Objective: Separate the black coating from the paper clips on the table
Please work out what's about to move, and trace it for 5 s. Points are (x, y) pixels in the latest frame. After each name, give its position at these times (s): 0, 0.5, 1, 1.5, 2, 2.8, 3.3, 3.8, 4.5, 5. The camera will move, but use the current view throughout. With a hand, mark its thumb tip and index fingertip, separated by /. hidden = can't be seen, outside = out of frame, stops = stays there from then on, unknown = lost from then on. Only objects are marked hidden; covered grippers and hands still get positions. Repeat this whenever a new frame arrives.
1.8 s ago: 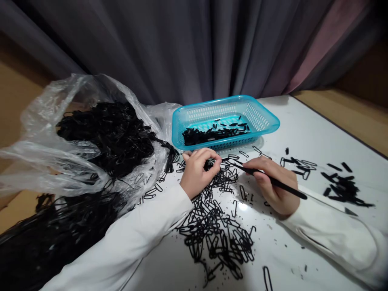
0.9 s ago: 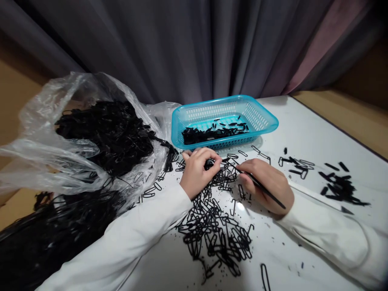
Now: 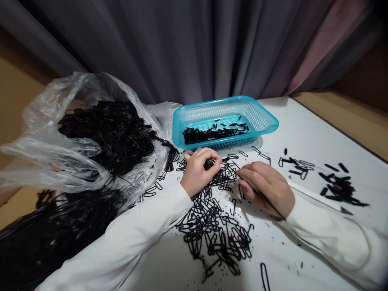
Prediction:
black tweezers: (259, 193) (259, 193) (254, 189) (259, 192) (261, 193) (259, 193) (265, 203) (269, 200) (261, 195) (261, 196)
right hand: (241, 182)/(236, 176) (241, 181)/(236, 175) (237, 176)/(233, 170) (239, 177)/(235, 173) (241, 176)/(236, 175) (240, 177)/(236, 177) (243, 179)/(235, 180) (245, 175)/(238, 176) (241, 179)/(236, 179) (242, 180)/(236, 180)

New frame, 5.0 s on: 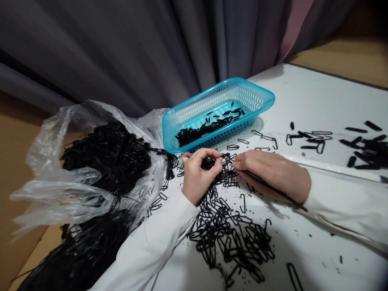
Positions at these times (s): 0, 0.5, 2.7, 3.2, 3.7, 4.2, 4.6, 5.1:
black tweezers: (269, 187) (269, 186) hidden (269, 178) (269, 179) (270, 179) (267, 181) (265, 186)
left hand: (219, 158)/(220, 159) (219, 159)/(220, 160) (186, 143)/(188, 146) (185, 143)/(188, 146) (204, 154)/(210, 154) (208, 165)/(219, 159) (221, 158)/(222, 154) (224, 161)/(226, 157)

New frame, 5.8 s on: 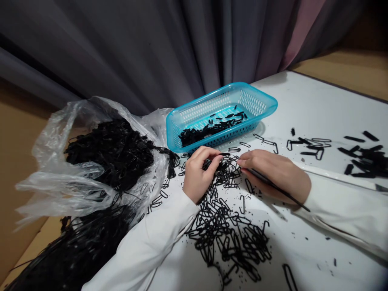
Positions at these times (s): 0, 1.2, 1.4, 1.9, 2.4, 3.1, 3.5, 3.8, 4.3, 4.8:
black tweezers: (272, 184) (266, 185) (264, 184) (269, 187) (266, 189) (269, 190) (268, 190) (268, 190) (278, 199) (279, 201)
black coated paper clip: (224, 154) (229, 160) (227, 158) (229, 159) (230, 161) (225, 156) (227, 158) stops
left hand: (222, 156)/(222, 158) (226, 161)/(225, 164) (223, 160)/(221, 164) (225, 160)/(223, 165) (227, 164)/(223, 169) (221, 160)/(220, 162) (223, 161)/(222, 163) stops
right hand: (245, 171)/(239, 170) (243, 171)/(238, 170) (243, 171)/(239, 170) (245, 172)/(240, 173) (240, 174)/(238, 174) (243, 174)/(239, 175) (242, 174)/(238, 176) (243, 174)/(240, 178) (249, 178)/(235, 177) (247, 174)/(236, 173)

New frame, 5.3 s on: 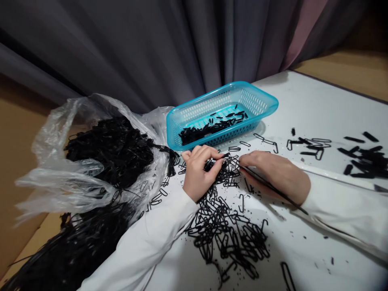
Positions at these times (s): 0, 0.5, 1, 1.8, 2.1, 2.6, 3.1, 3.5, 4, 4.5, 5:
black tweezers: (271, 188) (271, 186) (269, 186) (276, 189) (273, 186) (273, 188) (268, 186) (266, 179) (267, 180) stops
black coated paper clip: (226, 155) (227, 156) (227, 156) (228, 158) (227, 156) (227, 156) (226, 159) (229, 157) (233, 160) (232, 161) (235, 163)
left hand: (222, 157)/(221, 161) (222, 158)/(222, 161) (223, 159)/(223, 162) (225, 160)/(224, 164) (223, 158)/(222, 161) (222, 158)/(223, 163) (224, 159)/(223, 163) (225, 160)/(223, 164) (229, 162)/(225, 167) (228, 162)/(226, 166) (232, 165)/(230, 166)
right hand: (244, 170)/(237, 166) (245, 170)/(236, 167) (244, 170)/(235, 166) (249, 169)/(237, 167) (246, 169)/(239, 168) (246, 170)/(237, 168) (245, 165)/(229, 156) (244, 162)/(238, 155) (244, 162)/(239, 157) (245, 162)/(240, 159) (243, 163)/(241, 163)

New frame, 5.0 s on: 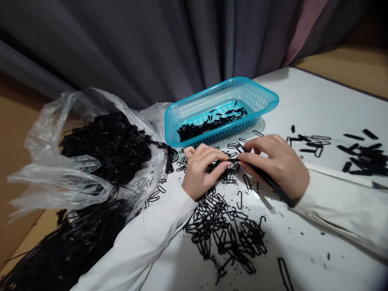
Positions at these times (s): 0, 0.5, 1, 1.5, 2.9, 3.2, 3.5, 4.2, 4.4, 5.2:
left hand: (231, 162)/(229, 163) (202, 144)/(202, 143) (204, 150)/(208, 144) (215, 157)/(216, 157) (227, 161)/(227, 148) (226, 160)/(225, 160) (225, 160)/(223, 162) (223, 158)/(222, 161) (224, 159)/(222, 161) (227, 160)/(226, 162)
right hand: (242, 160)/(239, 160) (242, 160)/(239, 159) (241, 161)/(238, 157) (240, 163)/(236, 154) (238, 168)/(235, 162) stops

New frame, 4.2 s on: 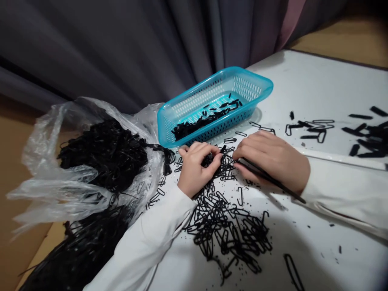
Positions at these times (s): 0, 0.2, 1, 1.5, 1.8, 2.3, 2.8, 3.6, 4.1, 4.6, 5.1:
black tweezers: (267, 177) (269, 177) (267, 176) (265, 179) (263, 179) (270, 179) (269, 179) (276, 185) (276, 182) (271, 181) (269, 180)
right hand: (236, 161)/(236, 161) (237, 162)/(236, 162) (236, 161)/(235, 161) (237, 162)/(233, 162) (235, 165)/(232, 163) (238, 165)/(232, 162) (239, 167)/(233, 166) (245, 167)/(236, 168) (244, 164)/(237, 165) (241, 168)/(236, 169) (241, 169)/(235, 169)

